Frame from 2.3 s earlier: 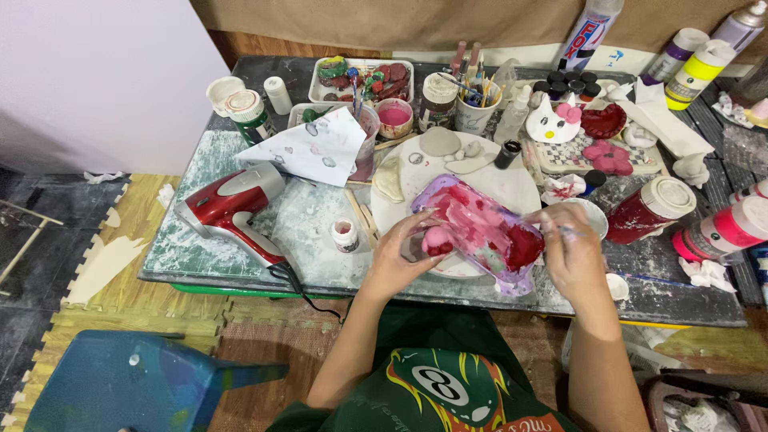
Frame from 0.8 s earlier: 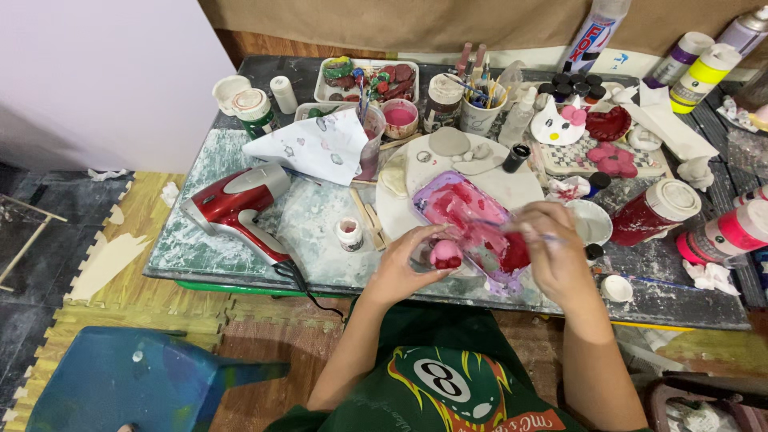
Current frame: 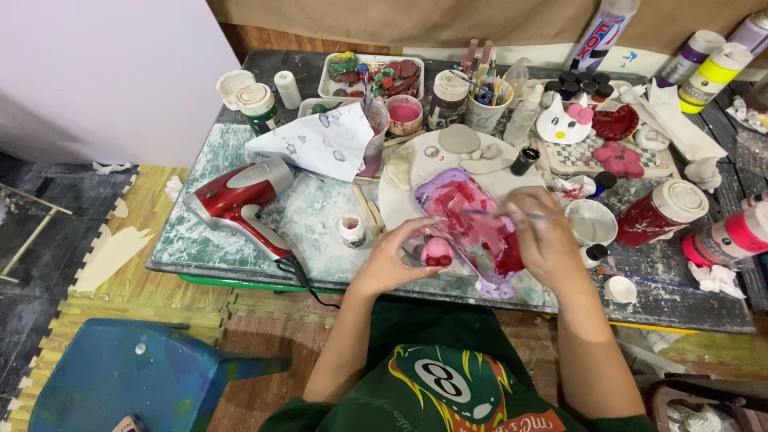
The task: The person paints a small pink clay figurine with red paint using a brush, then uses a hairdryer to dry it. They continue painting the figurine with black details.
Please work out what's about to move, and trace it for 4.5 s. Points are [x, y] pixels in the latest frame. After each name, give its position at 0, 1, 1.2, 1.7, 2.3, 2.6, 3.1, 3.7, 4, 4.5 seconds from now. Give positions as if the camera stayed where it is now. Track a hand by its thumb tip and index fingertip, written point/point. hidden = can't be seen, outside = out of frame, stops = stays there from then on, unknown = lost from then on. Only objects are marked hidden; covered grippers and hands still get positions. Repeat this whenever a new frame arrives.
small pink and red clay figurine: [437, 252] [437, 251] [436, 250] [435, 251] [431, 245] [420, 238] [426, 240] stops
thin blue paintbrush: [509, 215] [494, 208] [504, 202] [497, 208] [513, 207] [521, 221] [563, 240] [546, 233] [550, 246] [552, 254]
left hand: [436, 270]/[436, 220] [439, 270]/[429, 208] [438, 270]/[423, 203] [436, 271]/[421, 203] [434, 264]/[413, 199] [426, 257]/[397, 194] [432, 258]/[407, 195] stops
right hand: [514, 209]/[500, 209] [500, 196]/[488, 204] [498, 197]/[485, 201] [505, 194]/[493, 205] [518, 197]/[505, 209] [530, 222]/[517, 216] [578, 229]/[562, 242] [568, 226]/[557, 229] [549, 233]/[540, 236] [553, 236]/[543, 245]

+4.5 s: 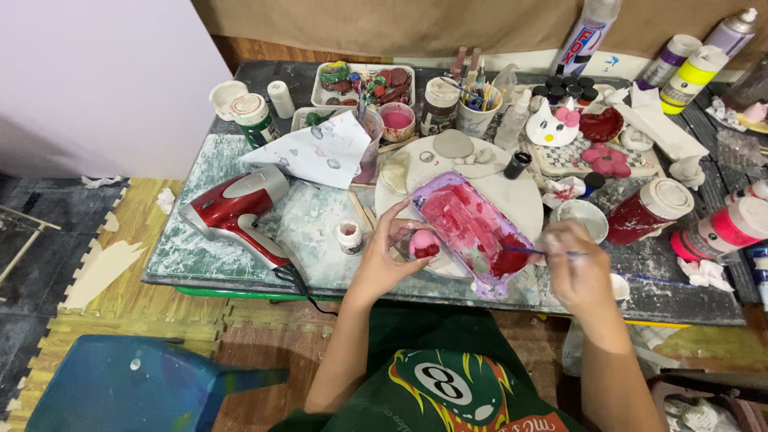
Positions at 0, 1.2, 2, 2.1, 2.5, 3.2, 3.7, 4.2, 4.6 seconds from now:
thin blue paintbrush: [547, 252] [493, 110] [361, 94] [365, 96] [367, 95] [364, 96] [363, 89] [359, 94] [369, 84]
right hand: [548, 234]/[539, 243] [489, 107]/[481, 119] [363, 107]/[373, 112] [361, 108]/[366, 109] [362, 112]/[369, 109] [367, 117]/[372, 123] [361, 73]/[373, 76] [356, 117]/[356, 113] [366, 73]/[383, 65]

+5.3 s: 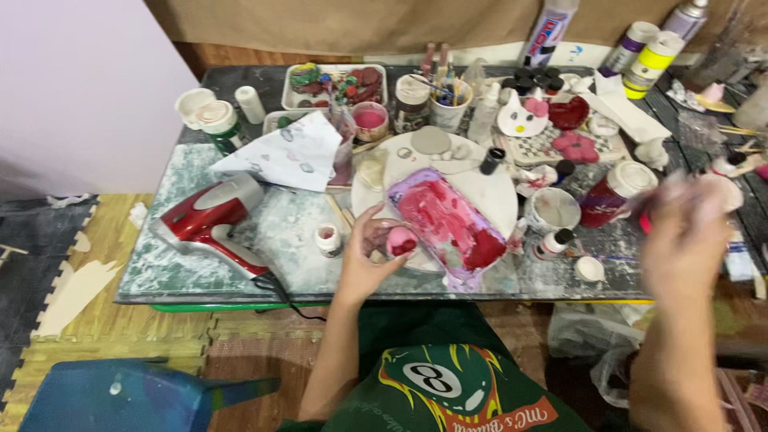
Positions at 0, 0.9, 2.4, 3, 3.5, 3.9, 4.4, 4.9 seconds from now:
small pink and red clay figurine: [401, 241] [406, 248] [407, 247] [410, 248] [413, 254] [408, 251] [362, 279] [340, 279]
thin blue paintbrush: hidden [571, 273] [560, 270] [582, 270] [568, 252] [548, 243] [446, 235] [319, 215]
left hand: [409, 257]/[380, 204] [413, 263]/[386, 211] [415, 263]/[389, 210] [417, 264]/[390, 211] [422, 270]/[395, 215] [416, 269]/[390, 215] [369, 296]/[342, 242] [349, 294]/[295, 236]
right hand: [672, 189]/[665, 206] [598, 282]/[592, 287] [590, 283]/[585, 282] [637, 300]/[613, 289] [604, 273]/[598, 265] [569, 256]/[564, 256] [462, 233]/[451, 234] [312, 218]/[323, 210]

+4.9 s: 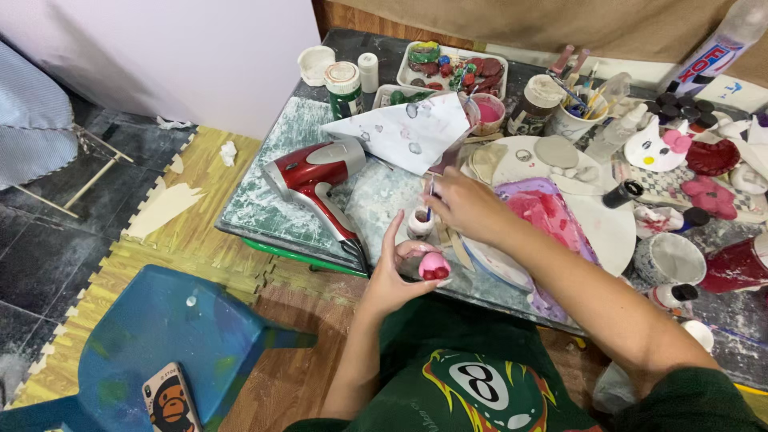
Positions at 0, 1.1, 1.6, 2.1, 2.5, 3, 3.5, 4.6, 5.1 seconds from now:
small pink and red clay figurine: [433, 266] [515, 279] [528, 272] stops
thin blue paintbrush: [430, 198] [626, 270] [628, 271] [627, 267] [623, 271] [626, 267] [645, 272] [655, 303] [663, 275]
purple paint palette tray: [550, 228] [550, 228] [552, 243] [565, 247] [594, 256] stops
left hand: [439, 284]/[400, 212] [514, 299]/[491, 215] [530, 293]/[509, 208] [527, 292]/[507, 209] [526, 290]/[505, 208] [523, 290]/[502, 209] [524, 292]/[502, 209] [525, 291]/[503, 211] [529, 294]/[510, 213]
right hand: [424, 200]/[434, 194] [639, 266]/[632, 266] [627, 265]/[626, 263] [628, 269]/[623, 266] [628, 269]/[626, 267] [630, 271]/[629, 265] [657, 265]/[651, 273] [660, 312]/[655, 304] [690, 277]/[678, 280]

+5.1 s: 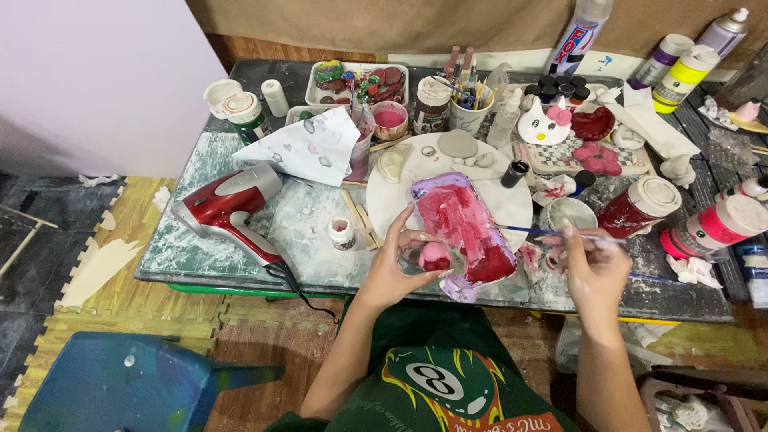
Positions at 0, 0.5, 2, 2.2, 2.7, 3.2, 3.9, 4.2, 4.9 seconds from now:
thin blue paintbrush: [552, 233] [564, 223] [517, 236] [510, 229] [571, 225] [560, 227] [526, 244] [524, 240] [548, 234]
right hand: [571, 229]/[564, 234] [591, 215]/[584, 223] [515, 243]/[513, 236] [521, 243]/[520, 235] [596, 212]/[586, 226] [576, 225]/[571, 233] [526, 245]/[527, 241] [526, 238]/[523, 236] [531, 229]/[526, 228]

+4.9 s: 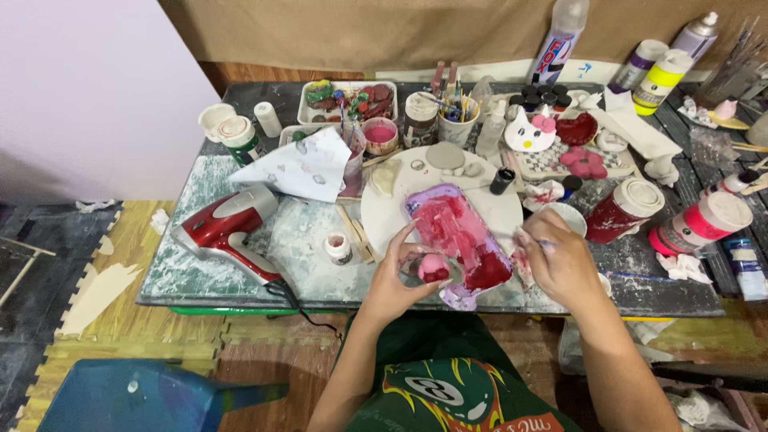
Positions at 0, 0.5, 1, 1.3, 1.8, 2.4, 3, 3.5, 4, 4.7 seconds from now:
small pink and red clay figurine: [433, 269] [434, 268] [433, 269] [433, 269] [433, 268] [434, 269] [432, 268] [431, 271] [432, 266] [458, 270]
thin blue paintbrush: [538, 241] [512, 238] [527, 238] [523, 239] [524, 244] [516, 242] [560, 239] [555, 257] [572, 263] [608, 312]
left hand: [442, 287]/[413, 222] [441, 286]/[414, 222] [441, 287]/[412, 223] [441, 288]/[412, 224] [441, 287]/[412, 223] [442, 288]/[414, 224] [441, 288]/[413, 224] [440, 290]/[414, 225] [441, 284]/[412, 218] [451, 295]/[436, 241]
right hand: [521, 237]/[516, 236] [518, 237]/[514, 237] [528, 233]/[520, 237] [529, 238]/[521, 239] [527, 233]/[525, 241] [520, 239]/[520, 243] [595, 230]/[578, 239] [576, 253]/[560, 256] [598, 263]/[592, 271] [608, 308]/[619, 319]

